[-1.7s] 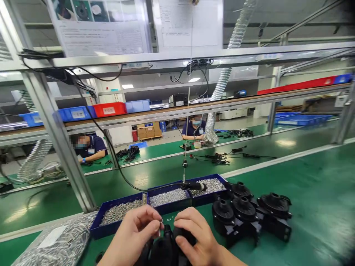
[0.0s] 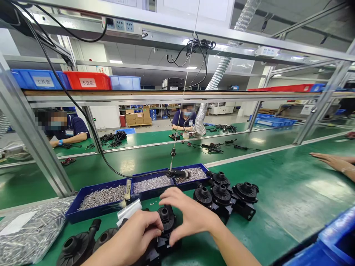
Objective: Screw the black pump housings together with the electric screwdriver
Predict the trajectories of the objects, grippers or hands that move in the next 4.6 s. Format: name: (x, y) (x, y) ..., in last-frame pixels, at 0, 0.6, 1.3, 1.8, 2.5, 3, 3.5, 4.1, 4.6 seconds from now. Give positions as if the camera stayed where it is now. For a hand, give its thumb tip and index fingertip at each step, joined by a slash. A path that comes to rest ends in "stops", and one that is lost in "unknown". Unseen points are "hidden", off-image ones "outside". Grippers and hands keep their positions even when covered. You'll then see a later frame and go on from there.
black pump housing: (167, 226) (172, 230) (171, 235) (171, 227) (170, 227) (172, 227) (172, 229) (173, 231) (172, 228)
small silver screws: hidden (152, 223) (159, 210) hidden hidden hidden hidden hidden hidden
left hand: (159, 230)/(160, 237) (152, 217)/(152, 223) (162, 210)/(156, 215) (153, 216)/(159, 224) (142, 226)/(159, 206) (144, 231)/(164, 207) (145, 230)/(168, 205) (149, 226)/(172, 199) (144, 229)/(165, 195)
right hand: (171, 246)/(162, 208) (166, 229)/(164, 213) (163, 221)/(159, 214) (174, 230)/(176, 234) (177, 225)/(169, 226) (173, 218)/(170, 217) (173, 215)/(167, 214) (174, 216)/(170, 214) (172, 225)/(171, 217)

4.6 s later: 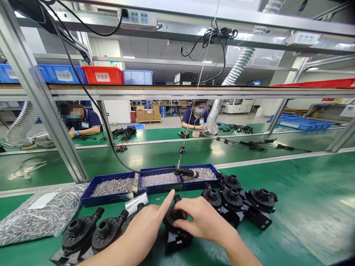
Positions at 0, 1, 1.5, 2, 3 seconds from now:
black pump housing: (177, 225) (176, 226) (177, 227) (177, 227) (172, 232)
left hand: (149, 222)/(171, 192) (149, 222)/(172, 197) (150, 222)/(173, 198) (152, 223)/(174, 197) (158, 217)/(163, 220)
right hand: (177, 223)/(177, 214) (175, 225)/(178, 217) (176, 225)/(178, 217) (176, 225)/(177, 216) (179, 250)/(184, 245)

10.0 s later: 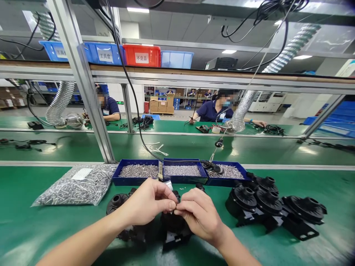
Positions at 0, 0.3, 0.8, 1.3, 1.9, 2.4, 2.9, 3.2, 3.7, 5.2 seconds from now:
black pump housing: (175, 228) (173, 221) (173, 221) (175, 220) (175, 222) (176, 227) (175, 226) (173, 220) (186, 201) (186, 201)
left hand: (177, 207)/(176, 209) (161, 214)/(162, 222) (154, 215)/(164, 213) (151, 219)/(167, 205) (169, 202)/(170, 187) (166, 208)/(172, 200) (166, 205)/(178, 198) (164, 196)/(168, 180) (168, 197)/(166, 167) unknown
right hand: (179, 208)/(178, 210) (184, 220)/(185, 229) (180, 232)/(184, 234) (181, 229)/(183, 227) (175, 240)/(179, 221) (182, 232)/(193, 243) (181, 232)/(190, 240) (175, 230)/(177, 219) (164, 195)/(155, 190) unknown

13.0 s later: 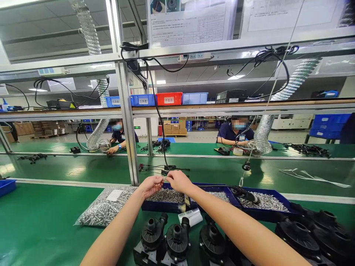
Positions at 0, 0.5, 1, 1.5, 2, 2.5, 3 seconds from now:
small silver screws: (165, 179) (161, 227) (164, 240) (159, 240) (154, 241) (147, 241) (140, 240)
right hand: (166, 179)/(167, 180) (166, 224)/(164, 227) (170, 238)/(171, 241) (169, 236)/(171, 239) (159, 236)/(159, 243) (148, 249)/(153, 253) (147, 228)/(141, 237)

